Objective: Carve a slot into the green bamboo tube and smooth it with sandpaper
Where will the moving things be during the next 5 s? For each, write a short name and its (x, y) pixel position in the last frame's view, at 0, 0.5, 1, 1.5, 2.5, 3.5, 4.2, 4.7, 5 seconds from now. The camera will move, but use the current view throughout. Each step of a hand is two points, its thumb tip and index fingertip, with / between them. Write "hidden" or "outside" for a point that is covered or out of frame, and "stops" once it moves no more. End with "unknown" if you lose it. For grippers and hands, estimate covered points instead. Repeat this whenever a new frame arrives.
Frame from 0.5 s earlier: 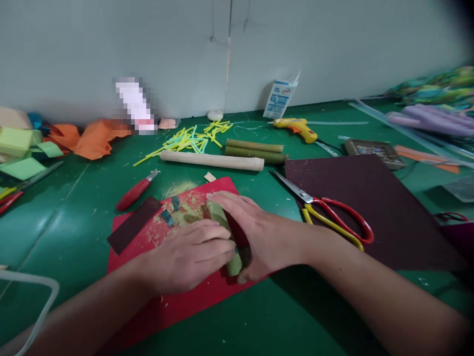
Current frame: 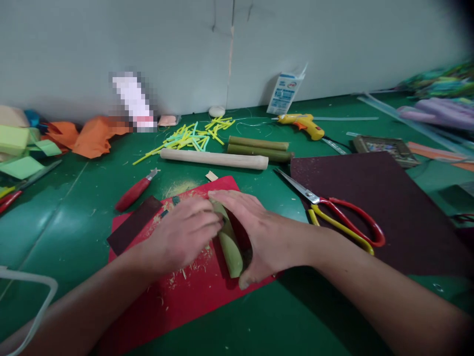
short green bamboo tube with slot: (227, 238) (225, 238) (224, 238) (224, 238) (225, 238) (223, 237) (226, 238) (229, 237) (222, 224)
small dark teal sandpaper piece: (222, 222) (226, 236) (217, 205) (224, 227) (219, 216) (231, 245) (222, 221) (220, 215) (226, 231)
left hand: (216, 235)/(226, 229) (214, 239)/(227, 233) (207, 217)/(215, 214) (213, 229)/(223, 224) (214, 231)/(224, 226) (218, 248)/(229, 247) (214, 232)/(226, 227) (212, 224)/(224, 217) (216, 244)/(231, 240)
right hand: (243, 289)/(211, 196) (238, 290)/(212, 192) (238, 292)/(211, 192) (239, 288)/(216, 189) (237, 289)/(214, 190) (239, 292)/(214, 192) (239, 285)/(214, 193) (243, 285)/(217, 194) (231, 266)/(219, 185)

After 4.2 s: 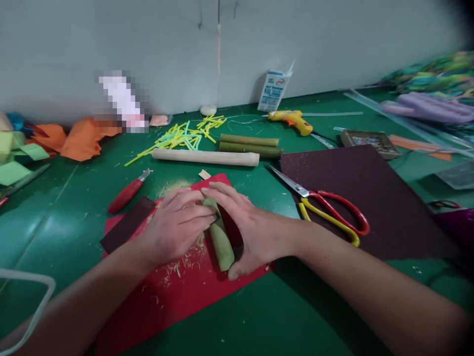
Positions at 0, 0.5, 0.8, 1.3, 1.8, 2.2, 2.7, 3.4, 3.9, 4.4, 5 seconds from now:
short green bamboo tube with slot: (218, 234) (221, 234) (215, 221) (216, 228) (217, 226) stops
small dark teal sandpaper piece: (214, 219) (213, 212) (218, 227) (220, 234) (221, 241) (221, 246) (222, 244) (221, 246) (223, 245) (218, 230) (224, 252)
left hand: (207, 229)/(219, 224) (204, 222)/(216, 214) (208, 241)/(223, 237) (217, 261)/(228, 262) (210, 255)/(225, 253) (212, 256)/(227, 257) (213, 255)/(228, 255) (217, 255)/(226, 245) (214, 254)/(226, 251) (215, 250)/(224, 245) (218, 256)/(228, 252)
right hand: (232, 280)/(205, 191) (236, 279)/(208, 192) (225, 261)/(210, 183) (232, 269)/(208, 193) (232, 269)/(209, 192) (233, 267)/(207, 193) (234, 268)/(208, 193) (233, 270)/(209, 193) (235, 268)/(208, 193) stops

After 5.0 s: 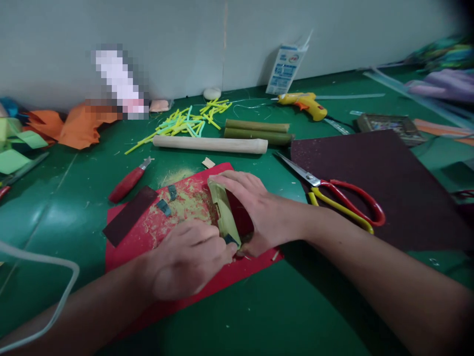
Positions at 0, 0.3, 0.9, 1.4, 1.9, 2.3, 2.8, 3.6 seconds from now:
small dark teal sandpaper piece: (230, 241) (223, 224) (228, 240) (229, 233) (225, 233) (223, 222) (226, 226) (225, 235)
left hand: (224, 245)/(234, 241) (219, 233)/(226, 229) (223, 248)/(231, 246) (221, 242)/(231, 237) (221, 236)/(228, 231) (221, 237)/(227, 234) (222, 238)/(229, 233) (216, 236)/(225, 233)
right hand: (241, 255)/(214, 180) (239, 259)/(214, 182) (237, 254)/(209, 186) (239, 249)/(212, 183) (238, 247)/(212, 183) (238, 248)/(211, 185) (239, 247)/(209, 185) (233, 250)/(202, 188)

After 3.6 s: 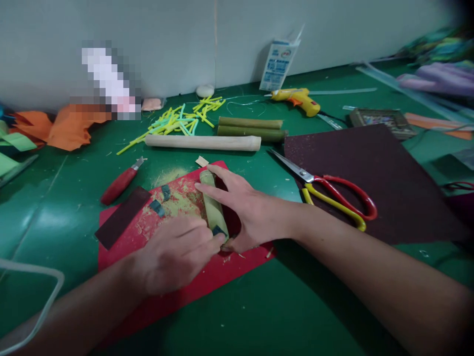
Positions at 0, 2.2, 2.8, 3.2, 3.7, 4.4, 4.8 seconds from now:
small dark teal sandpaper piece: (219, 233) hidden (221, 242) (214, 215) (216, 224) (220, 238) (221, 243)
right hand: (228, 249)/(195, 187) (235, 253)/(197, 195) (235, 254)/(197, 195) (233, 256)/(196, 197) (233, 256)/(196, 197) (235, 255)/(199, 199) (237, 254)/(202, 197)

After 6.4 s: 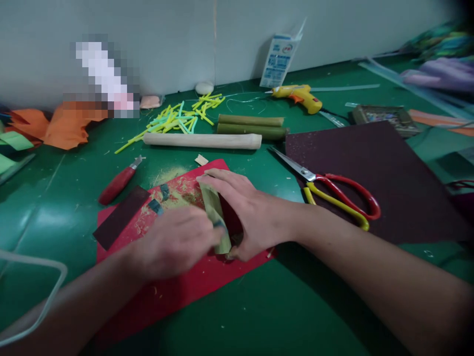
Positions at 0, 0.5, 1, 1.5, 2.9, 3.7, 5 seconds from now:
short green bamboo tube with slot: (216, 217) (215, 218) (214, 216) (215, 218) (214, 226) stops
small dark teal sandpaper piece: (218, 225) (224, 241) (220, 233) (214, 216) (203, 198) (219, 233) (217, 230)
left hand: (214, 230)/(219, 229) (218, 245)/(226, 242) (212, 232)/(221, 228) (211, 229)/(217, 228) (207, 224)/(212, 224) stops
right hand: (233, 258)/(203, 181) (233, 259)/(201, 183) (232, 256)/(200, 181) (231, 259)/(199, 181) (234, 268)/(197, 188) stops

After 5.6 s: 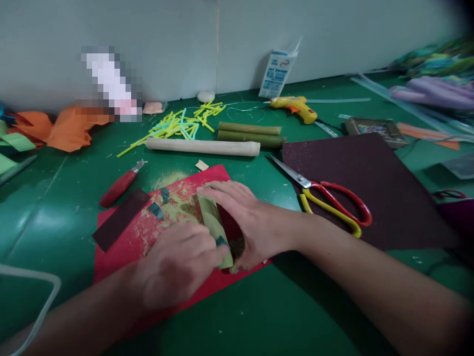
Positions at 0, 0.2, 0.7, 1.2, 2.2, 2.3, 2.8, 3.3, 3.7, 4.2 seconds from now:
small dark teal sandpaper piece: (221, 243) (207, 205) (211, 218) (223, 239) (205, 200) (203, 197) (215, 231) (225, 246) (212, 216) (222, 242)
left hand: (212, 235)/(219, 233) (209, 224)/(213, 224) (210, 232)/(215, 229) (219, 253)/(229, 249) unknown

